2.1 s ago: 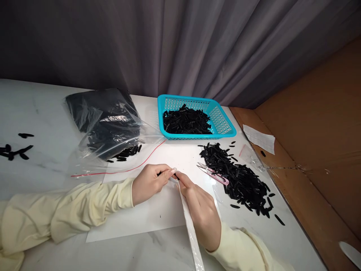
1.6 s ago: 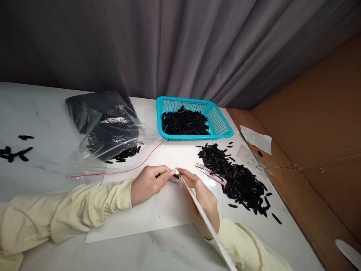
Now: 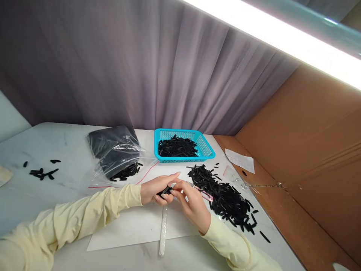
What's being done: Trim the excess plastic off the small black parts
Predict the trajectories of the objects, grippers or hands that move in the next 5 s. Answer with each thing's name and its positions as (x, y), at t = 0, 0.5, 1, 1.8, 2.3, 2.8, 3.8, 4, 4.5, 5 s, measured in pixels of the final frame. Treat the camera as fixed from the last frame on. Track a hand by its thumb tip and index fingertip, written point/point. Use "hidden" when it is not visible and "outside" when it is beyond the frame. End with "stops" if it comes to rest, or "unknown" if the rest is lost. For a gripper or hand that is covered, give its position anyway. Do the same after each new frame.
handful of small black parts: (165, 191) (161, 188) (160, 185) stops
small black plastic part: hidden (177, 181) (178, 182) (175, 184) (176, 184) (176, 183) (176, 183) (176, 183) (175, 183) (190, 145)
left hand: (183, 171)/(180, 188) (177, 177)/(181, 180) (175, 182)/(178, 181) (173, 180)/(171, 190) (172, 181)/(172, 192) (172, 181)/(172, 189) (171, 181)/(170, 190) (172, 180)/(171, 190) (173, 180)/(172, 190) (170, 168)/(173, 181)
right hand: (175, 190)/(172, 195) (180, 179)/(182, 187) (181, 179)/(183, 187) (179, 180)/(177, 194) (179, 179)/(177, 193) (180, 179)/(176, 190) (181, 178)/(177, 188) (180, 178)/(177, 188) (180, 178)/(177, 189) (192, 141)/(191, 148)

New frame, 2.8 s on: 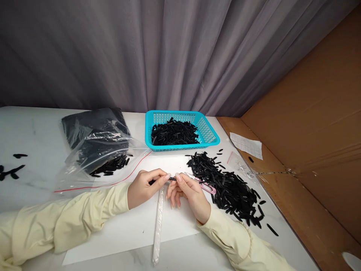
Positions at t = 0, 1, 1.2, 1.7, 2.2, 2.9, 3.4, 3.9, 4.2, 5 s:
small black plastic part: (173, 178) (172, 178) (173, 178) (171, 179) (190, 131) hidden hidden hidden hidden hidden
small black plastic part: hidden hidden hidden hidden hidden (160, 179) (171, 182) (175, 182) stops
left hand: (168, 176)/(167, 185) (166, 176)/(165, 186) (167, 176)/(166, 186) (168, 175)/(167, 186) (165, 161)/(169, 176) (167, 163)/(168, 174) (172, 176)/(177, 175) (171, 182)/(176, 176) (169, 183)/(176, 179) (168, 184)/(176, 176)
right hand: (177, 174)/(172, 186) (178, 173)/(174, 184) (178, 173)/(174, 185) (176, 173)/(173, 186) (193, 125)/(192, 135) (162, 181)/(162, 178) (175, 185)/(172, 180) (177, 182)/(181, 183) (179, 180)/(182, 184) (179, 179)/(180, 179)

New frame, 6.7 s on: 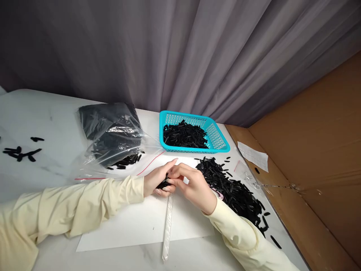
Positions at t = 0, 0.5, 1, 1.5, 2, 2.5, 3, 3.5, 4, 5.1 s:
handful of small black parts: (163, 184) (166, 182) (168, 181) (168, 189) (167, 189) (167, 185) (171, 190) (169, 193) (168, 189) (168, 184)
small black plastic part: hidden (179, 177) (188, 182) (188, 184) (187, 184) hidden hidden hidden hidden hidden
small black plastic part: hidden hidden hidden hidden hidden hidden hidden (181, 191) (189, 191) (183, 187)
left hand: (178, 157)/(173, 176) (183, 170)/(183, 177) (185, 182)/(190, 182) (184, 187)/(189, 179) (182, 186)/(189, 176) (184, 183)/(191, 172) (183, 190)/(194, 172) (185, 199)/(191, 171) (187, 189)/(191, 179) (186, 179)/(188, 172)
right hand: (170, 179)/(172, 184) (183, 172)/(185, 180) (192, 177)/(193, 189) (196, 178)/(196, 190) (193, 182)/(192, 184) (205, 144)/(207, 136) (182, 188)/(180, 186) (182, 187)/(189, 204) (188, 186)/(193, 201) (187, 191)/(182, 181)

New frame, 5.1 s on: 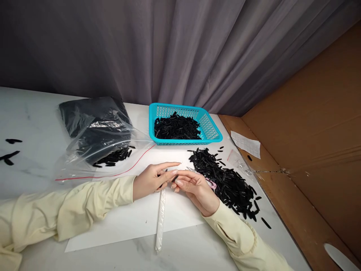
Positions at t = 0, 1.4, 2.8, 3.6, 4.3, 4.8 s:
left hand: (178, 171)/(180, 164) (176, 177)/(181, 166) (167, 157)/(178, 168) (176, 169)/(180, 175) (173, 176)/(181, 174) (173, 177)/(180, 172)
right hand: (177, 183)/(174, 174) (183, 180)/(181, 163) (188, 155)/(183, 141) (181, 173)/(181, 173) (186, 174)/(186, 173) (184, 175)/(186, 173)

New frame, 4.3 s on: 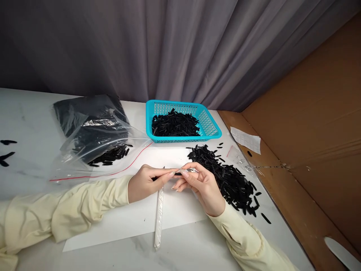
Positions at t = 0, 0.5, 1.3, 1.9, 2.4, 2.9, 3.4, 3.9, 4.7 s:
small black plastic part: hidden hidden hidden hidden hidden (176, 172) (176, 183) (179, 178) (179, 177)
left hand: (171, 174)/(180, 171) (170, 174)/(179, 170) (173, 168)/(159, 190) (164, 149)/(179, 167) (162, 147)/(163, 168) (173, 168)/(178, 164) (173, 182)/(179, 183) (174, 179)/(180, 175) (172, 179)/(180, 174)
right hand: (183, 171)/(183, 171) (182, 173)/(184, 170) (180, 178)/(185, 162) (188, 128)/(190, 125) (153, 169)/(153, 169) (178, 174)/(174, 169) (179, 190)/(179, 185) (185, 183)/(182, 178) (185, 178)/(181, 178)

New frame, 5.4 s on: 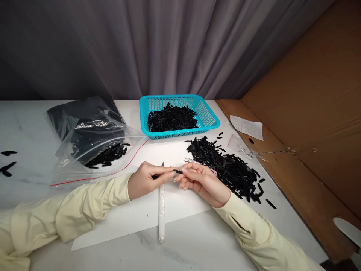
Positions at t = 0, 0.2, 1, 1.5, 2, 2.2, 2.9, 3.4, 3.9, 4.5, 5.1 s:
white-wrapped craft knife: (162, 202) (162, 202) (162, 202) (162, 202) (162, 202) (162, 202) (162, 202) (160, 211) (163, 212) (198, 161) (208, 178)
handful of small black parts: (155, 176) (155, 175) (154, 174) (154, 175) (155, 174) (155, 176) (155, 184) (150, 168) (146, 168) (147, 170) (149, 172)
small black plastic part: (178, 172) (178, 172) (177, 172) (177, 171) (177, 168) (177, 167) (175, 174) (160, 155) (158, 157) (160, 161) (160, 164)
left hand: (172, 174)/(178, 170) (172, 174)/(179, 171) (171, 171)/(173, 178) (170, 173)/(176, 172) (171, 173)/(178, 164) (174, 166)/(175, 178) (177, 170)/(165, 190) (160, 151)/(152, 165) (160, 154)/(149, 168) (161, 155)/(148, 173) (161, 160)/(148, 176)
right hand: (182, 168)/(182, 171) (182, 169)/(183, 172) (181, 169)/(182, 172) (181, 171)/(183, 170) (182, 172)/(187, 164) (183, 170)/(188, 164) (181, 175)/(181, 165) (168, 179)/(165, 178) (167, 189)/(162, 187) (175, 172)/(175, 182) (177, 181)/(174, 185)

